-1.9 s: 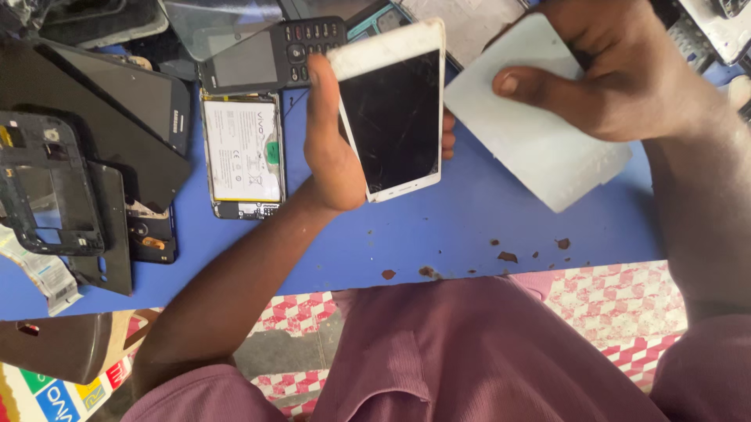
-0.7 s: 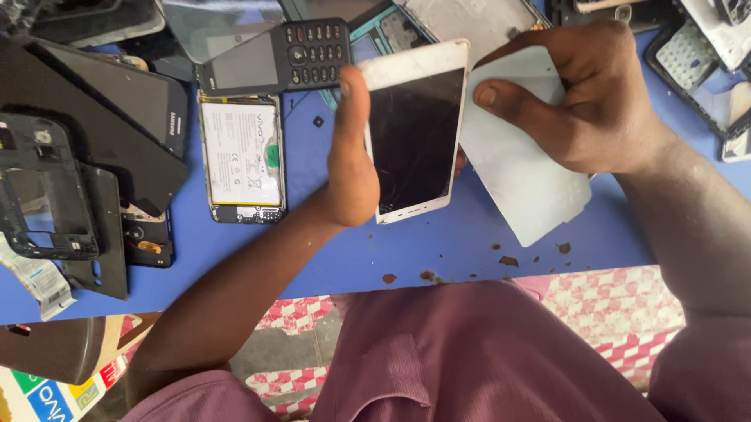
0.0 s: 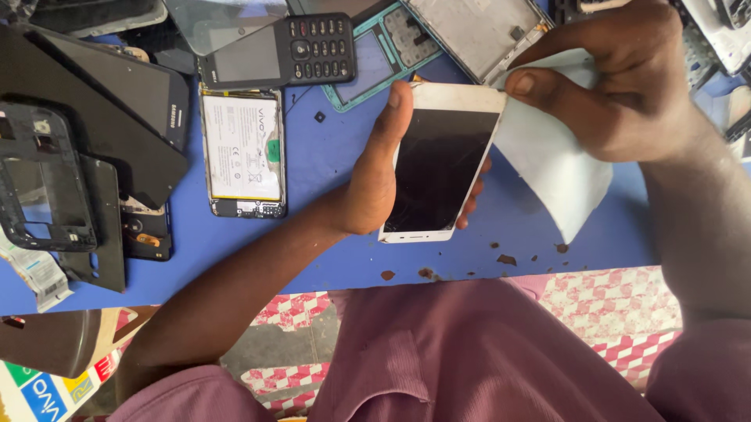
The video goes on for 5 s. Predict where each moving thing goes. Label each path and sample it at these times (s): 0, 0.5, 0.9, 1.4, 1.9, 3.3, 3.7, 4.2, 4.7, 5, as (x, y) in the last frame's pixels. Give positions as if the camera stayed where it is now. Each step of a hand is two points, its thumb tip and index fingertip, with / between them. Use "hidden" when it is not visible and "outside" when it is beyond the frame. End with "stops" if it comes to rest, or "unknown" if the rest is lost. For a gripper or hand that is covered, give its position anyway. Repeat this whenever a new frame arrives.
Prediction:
white smartphone with cracked screen: (441, 163) (443, 172) (444, 174) (443, 172) (444, 170) (443, 168) (431, 161) (424, 171) (413, 173) (414, 177)
pale blue-grey plastic sheet: (554, 141) (564, 144) (571, 148) (569, 144) (568, 141) (589, 141) (581, 108) (572, 118) (550, 116) (543, 132)
left hand: (391, 71)/(486, 138) (406, 85)/(487, 151) (418, 87)/(483, 166) (417, 86)/(479, 168) (424, 89)/(477, 168) (416, 73)/(483, 172) (397, 66)/(492, 136) (394, 76)/(487, 132) (369, 63)/(473, 132) (391, 64)/(472, 144)
right hand: (520, 78)/(520, 79) (513, 95)/(520, 90) (519, 103)/(524, 103) (520, 103)/(523, 98) (516, 111)/(519, 99) (521, 123)/(526, 88) (564, 111)/(544, 85) (549, 113)/(543, 92) (538, 109)/(535, 90) (517, 112)/(526, 96)

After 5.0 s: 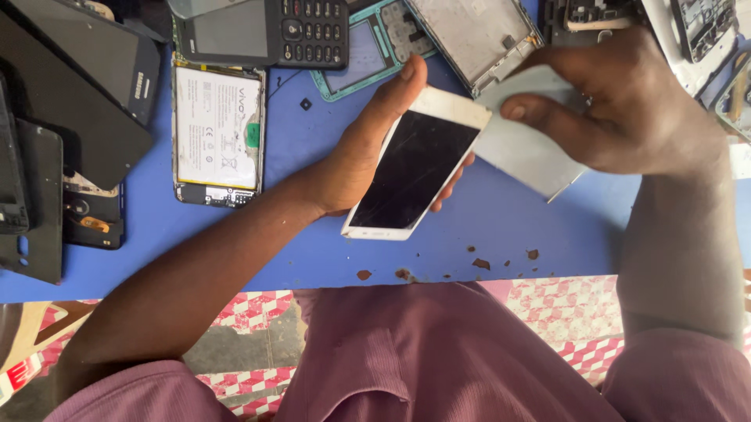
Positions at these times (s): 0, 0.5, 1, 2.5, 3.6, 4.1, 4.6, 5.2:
white smartphone with cracked screen: (415, 165) (416, 175) (423, 181) (415, 185) (412, 185) (414, 185) (414, 183) (411, 155)
pale blue-grey plastic sheet: (537, 131) (530, 153) (529, 153) (519, 149) (513, 146) (515, 144) (518, 139) (531, 95)
left hand: (413, 44)/(469, 138) (417, 56)/(470, 141) (425, 69)/(468, 157) (437, 69)/(464, 174) (443, 74)/(458, 178) (445, 71)/(464, 182) (451, 63)/(468, 176) (396, 17)/(474, 119)
right hand: (516, 111)/(523, 96) (498, 114)/(497, 105) (504, 115)/(501, 115) (489, 124)/(499, 129) (483, 112)/(494, 117) (480, 106)/(496, 115) (485, 96)/(496, 111) (515, 87)/(522, 33)

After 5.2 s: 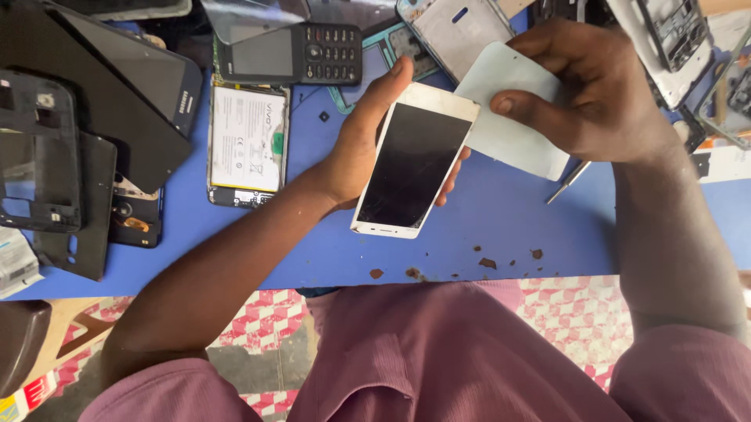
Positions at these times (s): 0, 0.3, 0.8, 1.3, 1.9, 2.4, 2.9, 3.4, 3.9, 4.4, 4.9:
white smartphone with cracked screen: (414, 161) (414, 153) (385, 103) (363, 100) (347, 85) (352, 78) (374, 79) (389, 77) (390, 84) (395, 86) (398, 86)
pale blue-grey plastic sheet: (516, 111) (505, 121) (461, 88) (425, 98) (429, 79) (426, 75) (426, 87) (427, 94) (428, 104) stops
left hand: (401, 46)/(468, 132) (383, 49)/(459, 97) (297, 10)/(399, 18) (280, 25)/(356, 18) (288, 35)/(345, 27) (299, 26)/(342, 29) (330, 23)/(351, 39) (340, 28)/(362, 41) (341, 42)/(361, 57) stops
right hand: (502, 105)/(505, 61) (488, 99)/(486, 88) (472, 103)/(445, 98) (437, 147)/(427, 124) (434, 149)/(434, 168) (434, 138)/(431, 156) (417, 149)/(415, 145) (419, 151)/(416, 155) (409, 159)/(410, 160) (406, 157)/(402, 152) (411, 153)/(405, 154)

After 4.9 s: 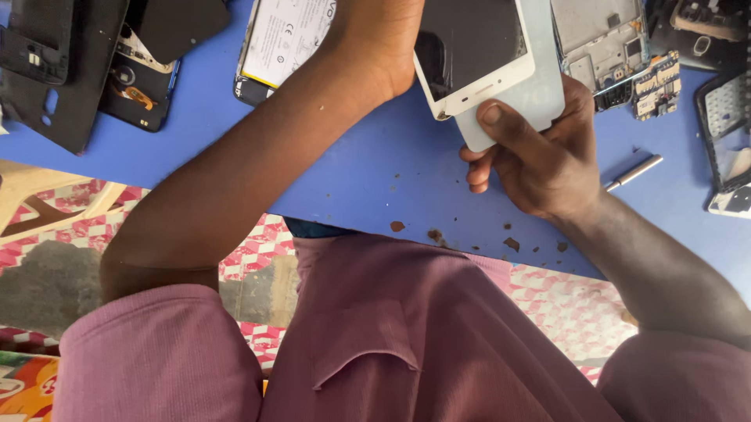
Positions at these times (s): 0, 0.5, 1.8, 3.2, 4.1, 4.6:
white smartphone with cracked screen: (464, 26) (465, 23) (549, 38) (506, 82) (487, 124) (483, 168)
pale blue-grey plastic sheet: (534, 56) (543, 56) (586, 56) (670, 131) (609, 153) (628, 118)
left hand: outside outside (536, 72)/outside outside/(577, 0) outside/(516, 144) (617, 61)/(513, 191)
right hand: (490, 110)/(480, 110) (514, 91)/(491, 104) (596, 78)/(603, 71) (729, 93)/(742, 89) (625, 113)/(622, 111) (656, 64)/(658, 65)

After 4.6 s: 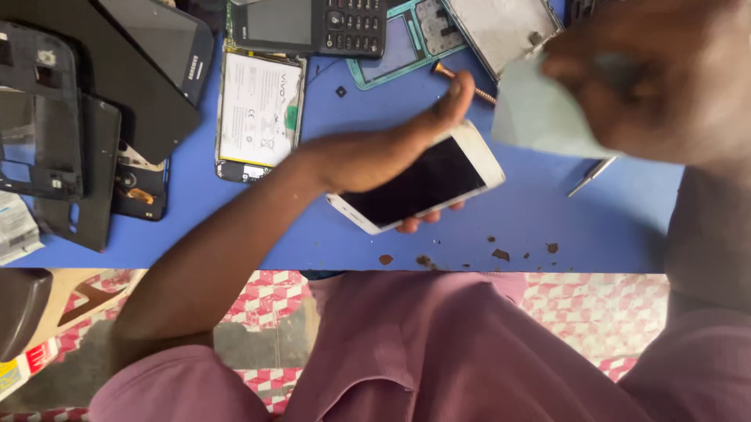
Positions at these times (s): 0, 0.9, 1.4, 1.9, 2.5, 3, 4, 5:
white smartphone with cracked screen: (417, 176) (425, 96) (430, 105) (431, 118) (425, 83) (433, 94) (444, 123) (444, 124)
pale blue-grey plastic sheet: (546, 105) (552, 106) (544, 108) (543, 121) (529, 155) (531, 171) (551, 160) (547, 175)
left hand: (474, 72)/(465, 190) outside/(486, 82) outside/(484, 83) (413, 19)/(480, 101) outside/(471, 52) outside/(475, 73) (433, 44)/(487, 101) (441, 45)/(481, 111)
right hand: (555, 54)/(555, 55) (597, 65)/(626, 18) (591, 71)/(613, 34) (572, 79)/(575, 58) (530, 112)/(526, 92) (520, 125)/(516, 104) (540, 102)/(539, 92) (530, 123)/(530, 113)

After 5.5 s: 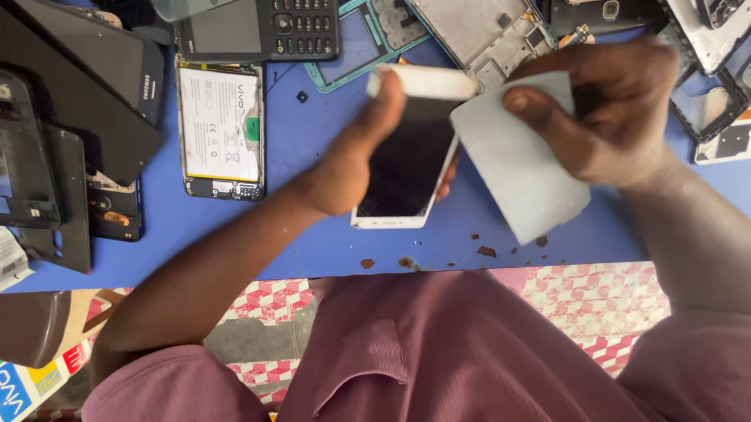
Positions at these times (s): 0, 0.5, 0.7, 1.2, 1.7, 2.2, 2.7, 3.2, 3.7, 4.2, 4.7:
white smartphone with cracked screen: (406, 149) (399, 135) (397, 131) (400, 139) (402, 140) (400, 141) (401, 133) (398, 137) (402, 143) (397, 137) (396, 141)
pale blue-grey plastic sheet: (521, 157) (522, 162) (524, 162) (523, 165) (523, 173) (519, 175) (525, 166) (523, 169) (521, 171) (518, 163) (506, 193)
left hand: (381, 68)/(456, 123) (353, 52)/(442, 90) (353, 53)/(445, 88) (335, 50)/(446, 94) (343, 56)/(444, 97) (350, 59)/(439, 91) (352, 45)/(442, 100) (347, 53)/(441, 97) (360, 70)/(443, 97) (354, 64)/(435, 93) (366, 86)/(439, 74)
right hand: (519, 99)/(524, 92) (503, 118)/(507, 103) (500, 117)/(505, 101) (488, 126)/(487, 111) (487, 134)/(483, 123) (487, 131)/(480, 123) (492, 117)/(493, 107) (496, 124)/(497, 111) (484, 123)/(486, 113) (483, 127)/(479, 119) (459, 158)/(457, 143)

